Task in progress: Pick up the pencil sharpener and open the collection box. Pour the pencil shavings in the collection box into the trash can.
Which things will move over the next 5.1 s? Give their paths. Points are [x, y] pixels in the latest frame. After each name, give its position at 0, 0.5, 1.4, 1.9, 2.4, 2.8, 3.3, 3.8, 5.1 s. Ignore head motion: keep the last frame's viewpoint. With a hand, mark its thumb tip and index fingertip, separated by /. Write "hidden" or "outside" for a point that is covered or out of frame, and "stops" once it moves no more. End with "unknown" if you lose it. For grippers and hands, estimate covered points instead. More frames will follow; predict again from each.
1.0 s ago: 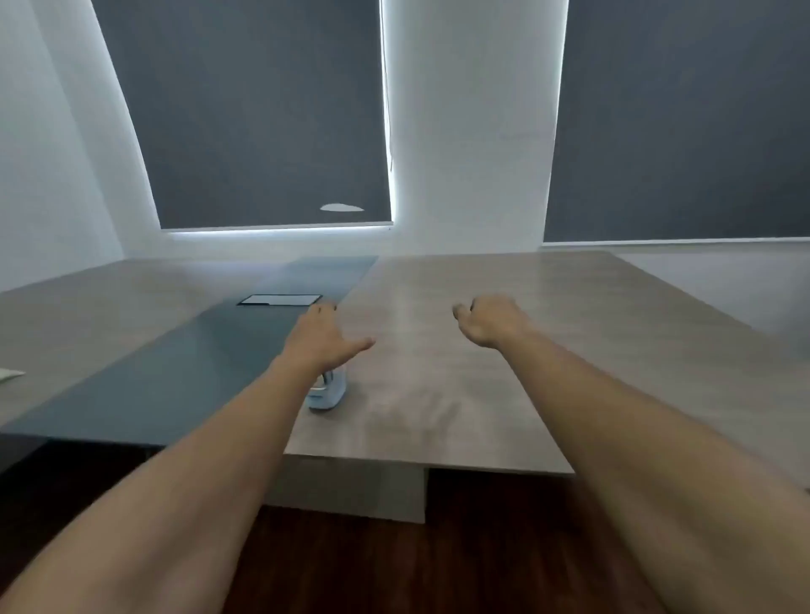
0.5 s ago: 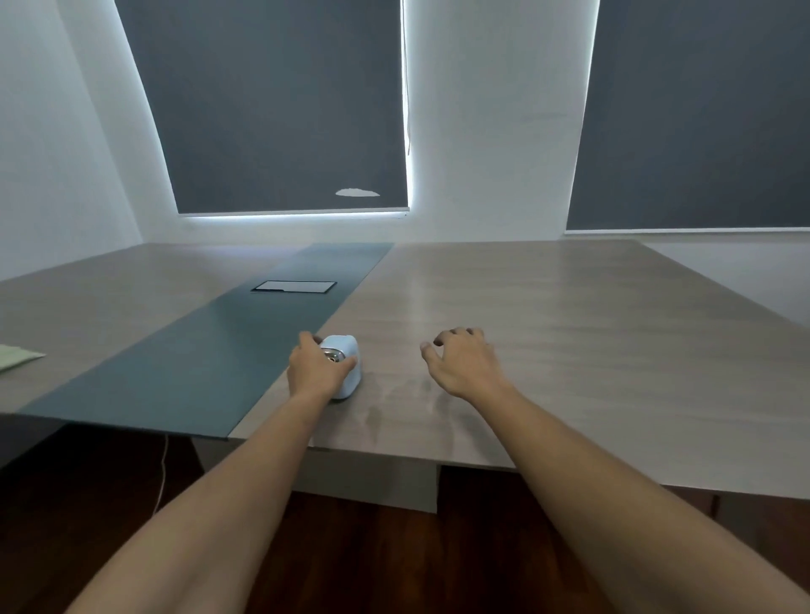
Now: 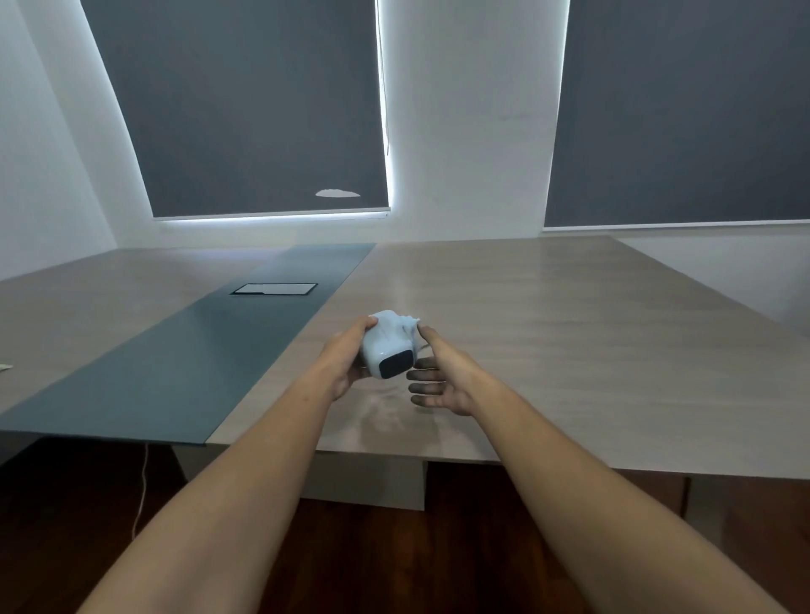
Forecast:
light blue pencil sharpener: [390, 344] [416, 340] [418, 361] [410, 350] stops
translucent shavings collection box: hidden hidden [504, 368] [617, 374] outside outside outside outside outside
left hand: [377, 322]/[381, 330] [408, 316]/[410, 324] [435, 362]/[406, 334] [528, 329]/[501, 312] outside outside outside outside outside/[747, 596]
right hand: [416, 325]/[409, 367] [439, 326]/[435, 346] [506, 368]/[521, 361] [634, 370]/[644, 372] outside outside outside outside outside

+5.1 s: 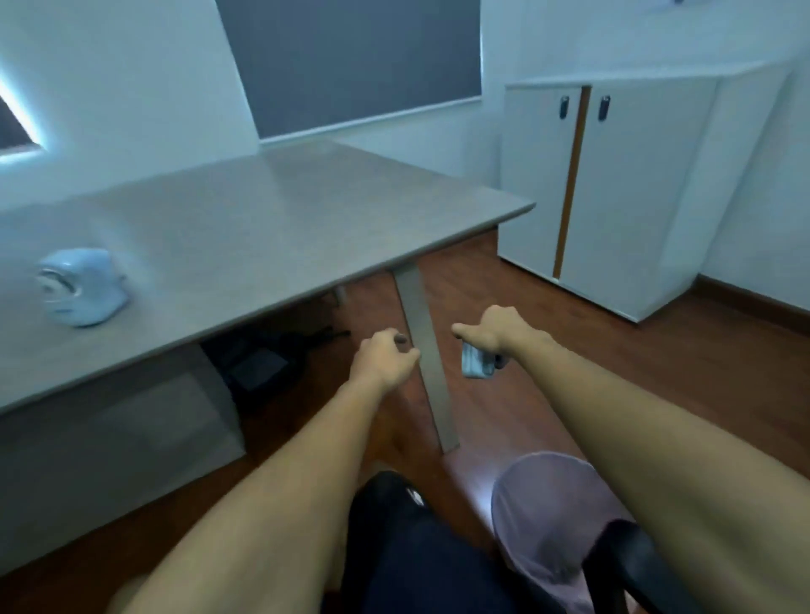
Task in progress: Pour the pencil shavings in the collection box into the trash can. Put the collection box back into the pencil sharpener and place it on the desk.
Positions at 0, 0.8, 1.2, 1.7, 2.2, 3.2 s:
light blue pencil sharpener: [84, 286] [108, 289] [124, 299] [117, 286] [122, 281] outside
translucent shavings collection box: [477, 358] [153, 251] [141, 248] [119, 243] [124, 251] hidden
left hand: [420, 348]/[406, 340] [47, 268]/outside [81, 270]/[22, 264] [23, 239]/[41, 258] [26, 226]/[43, 240] outside
right hand: [449, 327]/[484, 349] [110, 215]/[157, 243] [132, 220]/[147, 240] [121, 217]/[133, 239] [119, 224]/[140, 252] [112, 227]/[137, 253]

